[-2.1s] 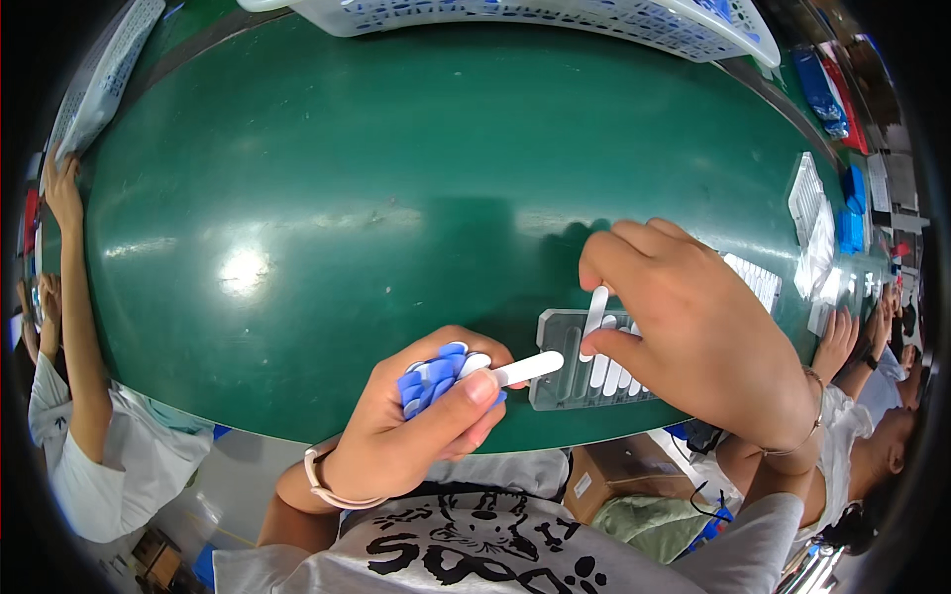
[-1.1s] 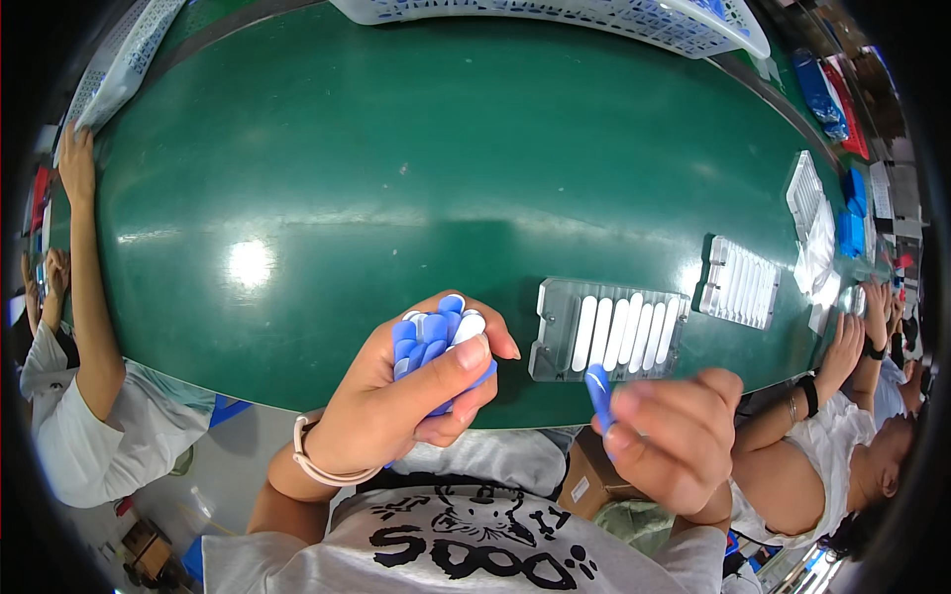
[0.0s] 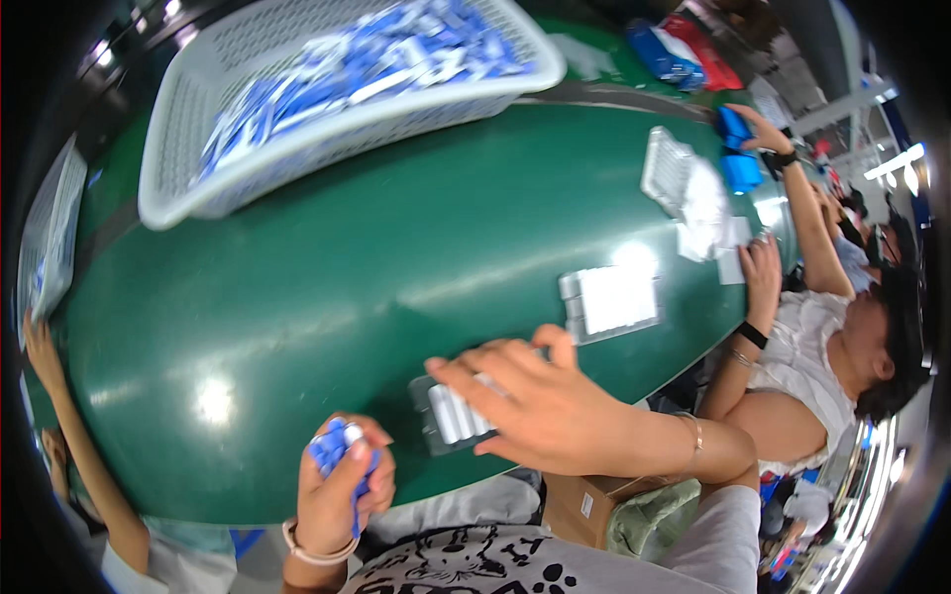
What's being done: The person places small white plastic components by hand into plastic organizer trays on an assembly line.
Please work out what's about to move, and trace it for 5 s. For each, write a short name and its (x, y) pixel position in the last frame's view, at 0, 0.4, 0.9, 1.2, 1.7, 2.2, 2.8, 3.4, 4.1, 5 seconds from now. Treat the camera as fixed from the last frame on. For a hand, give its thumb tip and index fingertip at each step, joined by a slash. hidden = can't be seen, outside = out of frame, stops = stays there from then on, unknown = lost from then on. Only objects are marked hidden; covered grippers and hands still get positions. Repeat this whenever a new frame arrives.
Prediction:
bunch of blue and white plastic strips: (339, 448) (285, 398) (276, 424) (270, 438) (263, 460) (269, 446) (258, 428) (269, 427) (271, 429) (385, 464)
clear slotted plastic tray: (464, 411) (511, 332) (546, 324) stops
clear slotted plastic tray: (667, 169) (667, 169) (657, 173) (479, 298) (417, 374) stops
large white basket of plastic strips: (342, 92) (342, 92) (342, 92) (342, 92) (342, 92) (319, 63) (319, 131) stops
white and blue plastic strip: (443, 414) (504, 338) (521, 327) hidden hidden hidden hidden hidden hidden (505, 347)
left hand: (362, 441)/(377, 438) (312, 407)/(342, 412) (340, 392)/(367, 398) (358, 414)/(382, 416) (280, 450)/(304, 444) (284, 429)/(312, 425) (275, 412)/(300, 411) (290, 414)/(312, 414) (274, 418)/(315, 417) (411, 484)/(419, 433)
right hand: (489, 438)/(452, 355) (529, 367)/(498, 288) (663, 208)/(634, 165) (493, 342)/(451, 229) (458, 149)/(507, 68) (536, 63)/(502, 6) (427, 126)/(405, 82) (290, 136)/(283, 77) (321, 137)/(315, 71) (535, 395)/(529, 365)

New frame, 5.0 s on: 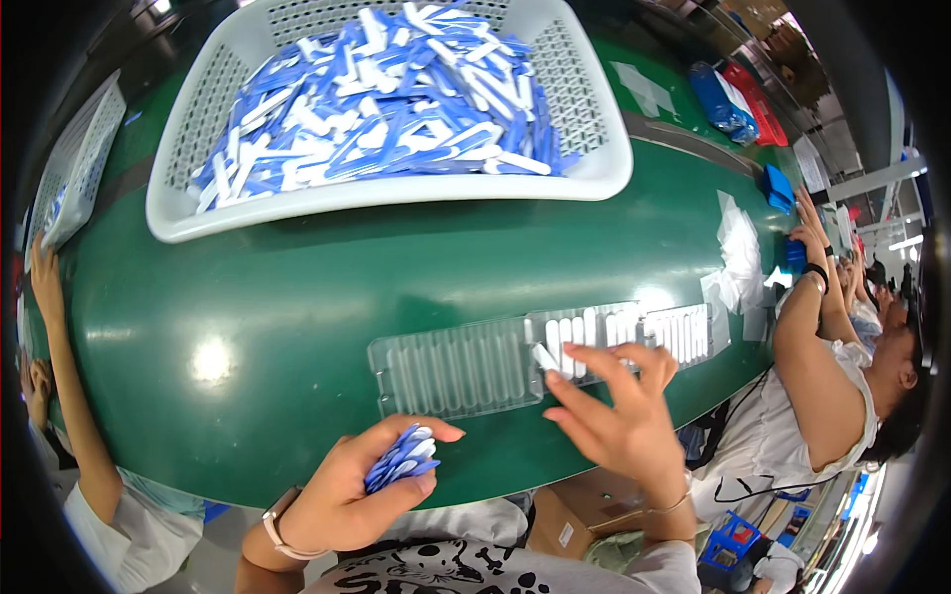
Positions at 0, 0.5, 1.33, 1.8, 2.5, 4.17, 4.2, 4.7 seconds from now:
bunch of blue and white plastic strips: (403, 457) (382, 448) (386, 454) (344, 405) (418, 434) (331, 456) (322, 458) (276, 494)
clear slotted plastic tray: (453, 370) (453, 370) (453, 370) (431, 378) (410, 380) stops
white and blue plastic strip: hidden hidden hidden hidden (473, 437) (447, 391) stops
white and blue plastic strip: hidden hidden hidden hidden hidden (445, 383) (445, 374) (430, 404)
left hand: (425, 482)/(444, 432) (400, 478)/(428, 428) (412, 474)/(433, 437) (358, 388)/(397, 394) (440, 444)/(467, 414) (370, 468)/(389, 451) (358, 469)/(379, 450) (303, 502)/(329, 484)
right hand: (561, 415)/(563, 384) (616, 375)/(620, 366) (570, 412)/(593, 349) (491, 419)/(484, 347) (498, 427)/(496, 411) (470, 362)/(472, 339) (462, 355)/(462, 329) (458, 532)/(433, 522)

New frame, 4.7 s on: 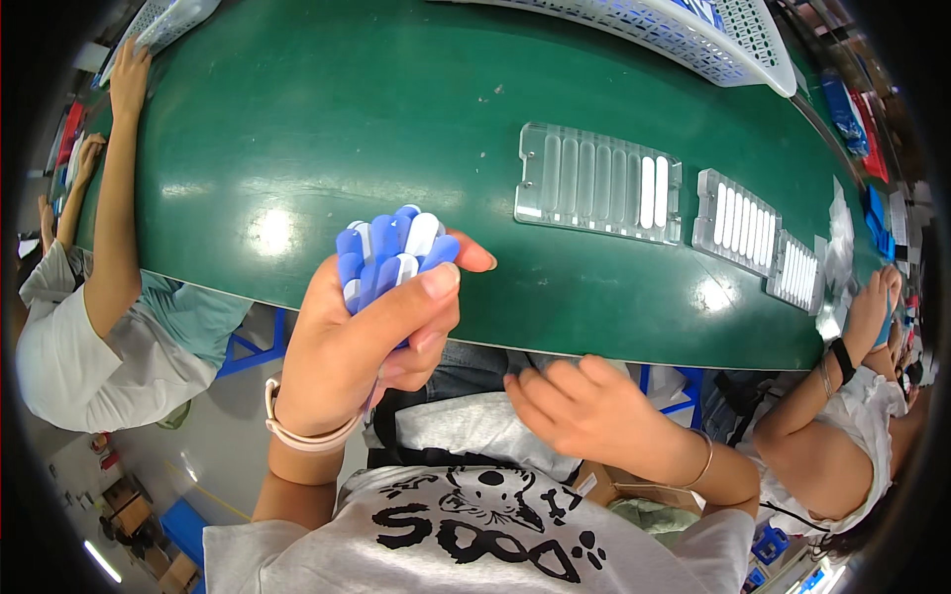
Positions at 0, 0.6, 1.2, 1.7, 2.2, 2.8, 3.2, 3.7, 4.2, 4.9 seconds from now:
bunch of blue and white plastic strips: (392, 258) (439, 241) (437, 247) (426, 229) (409, 139) (432, 232) hidden hidden hidden hidden
white and blue plastic strip: hidden (509, 381) (690, 393) (589, 194) (608, 174) stops
left hand: (445, 265)/(474, 266) (489, 245)/(504, 257) (493, 262)/(511, 261) (471, 252)/(484, 262) (407, 168)/(440, 191) (462, 215)/(489, 214) (537, 245)/(541, 303) (475, 267)/(500, 235) (550, 192)/(547, 225) (525, 210)/(527, 224)
right hand: (551, 414)/(529, 393) (548, 394)/(529, 378) (640, 377)/(640, 372) (575, 209)/(588, 150) (407, 344)/(410, 306) (417, 523)/(406, 515) (625, 357)/(632, 331) (570, 440)/(568, 399) (638, 305)/(648, 293) (737, 193)/(722, 146)

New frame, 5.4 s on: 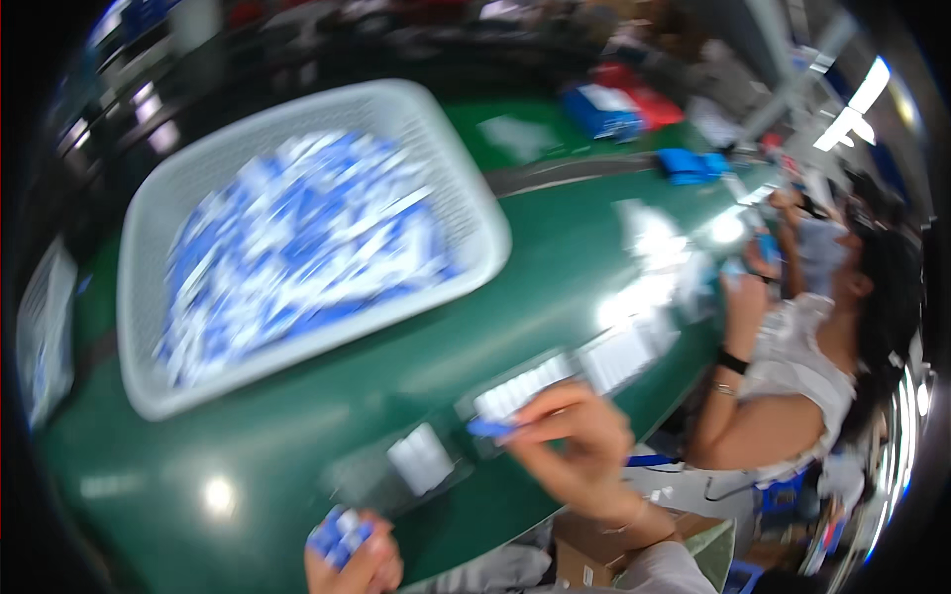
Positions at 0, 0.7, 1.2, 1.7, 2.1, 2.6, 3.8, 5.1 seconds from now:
bunch of blue and white plastic strips: (340, 536) (350, 540) (349, 536) (317, 531) (372, 528) (347, 520) (340, 528) (361, 542)
white and blue plastic strip: (492, 428) (456, 489) (420, 539) (375, 477) (375, 477) hidden (395, 464) (395, 464)
white and blue plastic strip: hidden hidden hidden hidden hidden hidden (406, 494) (361, 485)
left hand: (384, 532)/(391, 522) (383, 538)/(385, 515) (378, 538)/(390, 534) (355, 531)/(359, 517) (404, 544)/(396, 546) (379, 532)/(375, 537) (367, 521)/(385, 517) (382, 557)/(397, 519)
right hand: (507, 437)/(520, 432) (476, 499)/(458, 508) (448, 561)/(424, 557) (405, 520)/(402, 490) (409, 531)/(401, 515) (407, 503)/(391, 482) (433, 499)/(419, 475) (385, 533)/(377, 517)

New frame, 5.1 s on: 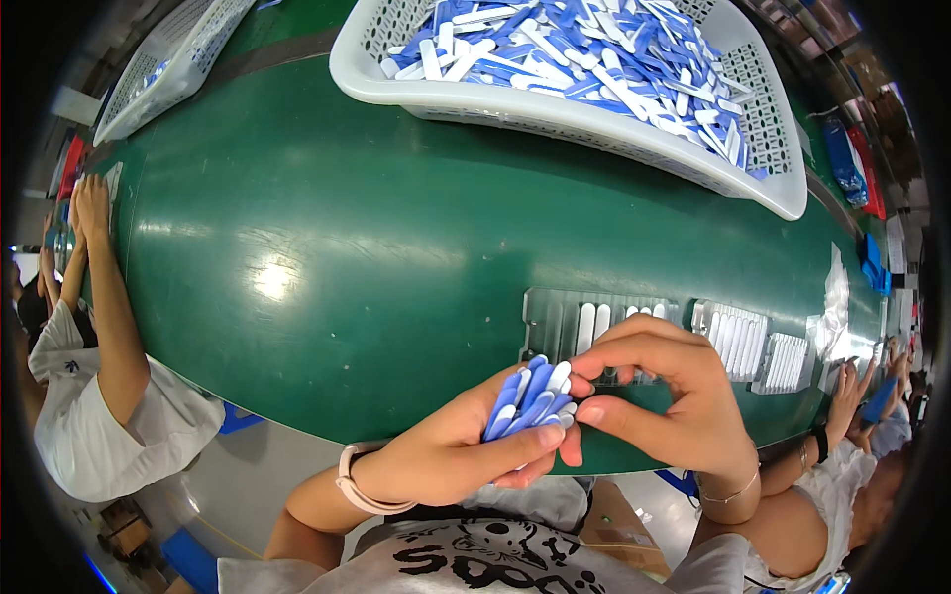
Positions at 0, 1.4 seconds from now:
right hand: (584, 404)/(591, 382) (631, 323)/(633, 294)

